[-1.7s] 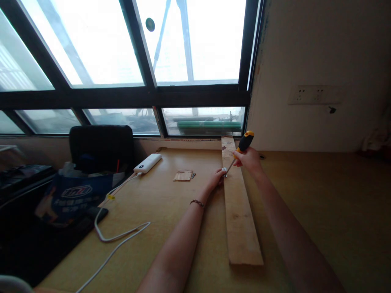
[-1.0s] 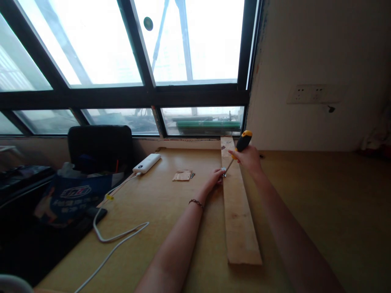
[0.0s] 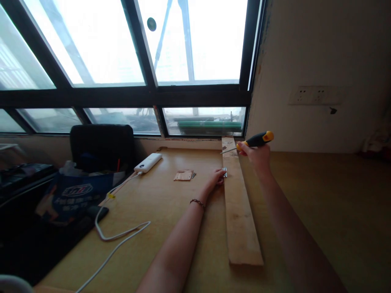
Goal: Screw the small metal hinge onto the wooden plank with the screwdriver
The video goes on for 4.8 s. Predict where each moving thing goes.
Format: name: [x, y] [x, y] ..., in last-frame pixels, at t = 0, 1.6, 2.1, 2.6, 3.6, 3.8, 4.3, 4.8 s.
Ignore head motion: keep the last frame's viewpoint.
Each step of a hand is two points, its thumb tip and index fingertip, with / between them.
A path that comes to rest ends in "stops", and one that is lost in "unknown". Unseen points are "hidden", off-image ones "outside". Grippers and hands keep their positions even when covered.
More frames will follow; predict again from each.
right hand: [238, 142]/[243, 143] [227, 170]/[234, 167] [227, 172]/[233, 167] unknown

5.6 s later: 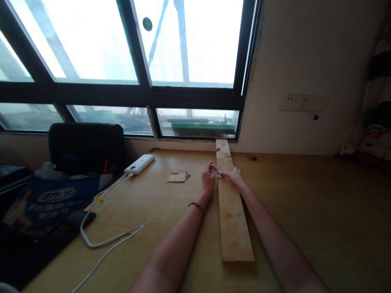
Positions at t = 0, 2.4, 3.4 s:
left hand: [217, 168]/[218, 163] [221, 177]/[220, 176] [200, 178]/[200, 177]

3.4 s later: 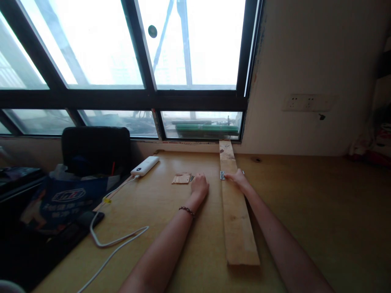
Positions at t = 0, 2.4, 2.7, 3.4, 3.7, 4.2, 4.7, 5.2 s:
small metal hinge: [222, 175] [222, 175] [223, 175] [220, 172] [182, 168] [181, 176] [185, 177] [184, 177]
left hand: [204, 179]/[204, 178] [223, 175]/[221, 177] [224, 176]/[222, 178] [218, 174]/[219, 179] [185, 170]/[186, 171] [182, 178]/[183, 180] [185, 178]/[186, 176] [184, 178]/[184, 176]
right hand: [225, 176]/[229, 171] [226, 176]/[231, 170] [226, 176]/[230, 171] [225, 175]/[232, 169] [244, 180]/[251, 172] [256, 189]/[261, 185] stops

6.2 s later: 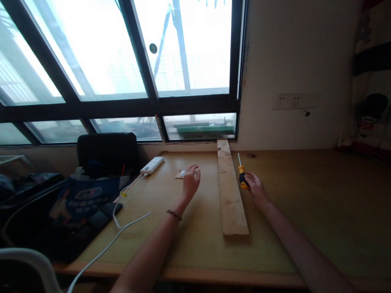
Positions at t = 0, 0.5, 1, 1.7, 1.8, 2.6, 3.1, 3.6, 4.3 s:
black and yellow screwdriver: [241, 173] [229, 179] [198, 174] [170, 179] [170, 180] [194, 182] stops
left hand: [200, 171]/[200, 168] [236, 185]/[231, 183] [200, 178]/[199, 176] [172, 181]/[168, 179] [172, 182]/[169, 180] [195, 184]/[191, 186] [195, 188]/[191, 185] [198, 188]/[194, 183] [201, 187]/[193, 186]
right hand: [245, 176]/[246, 173] [240, 185]/[227, 182] [249, 179]/[230, 179] [247, 177]/[233, 180] [248, 177]/[234, 180] [247, 178]/[233, 181] [246, 178]/[234, 181] [245, 179]/[233, 181] [242, 180]/[240, 185]

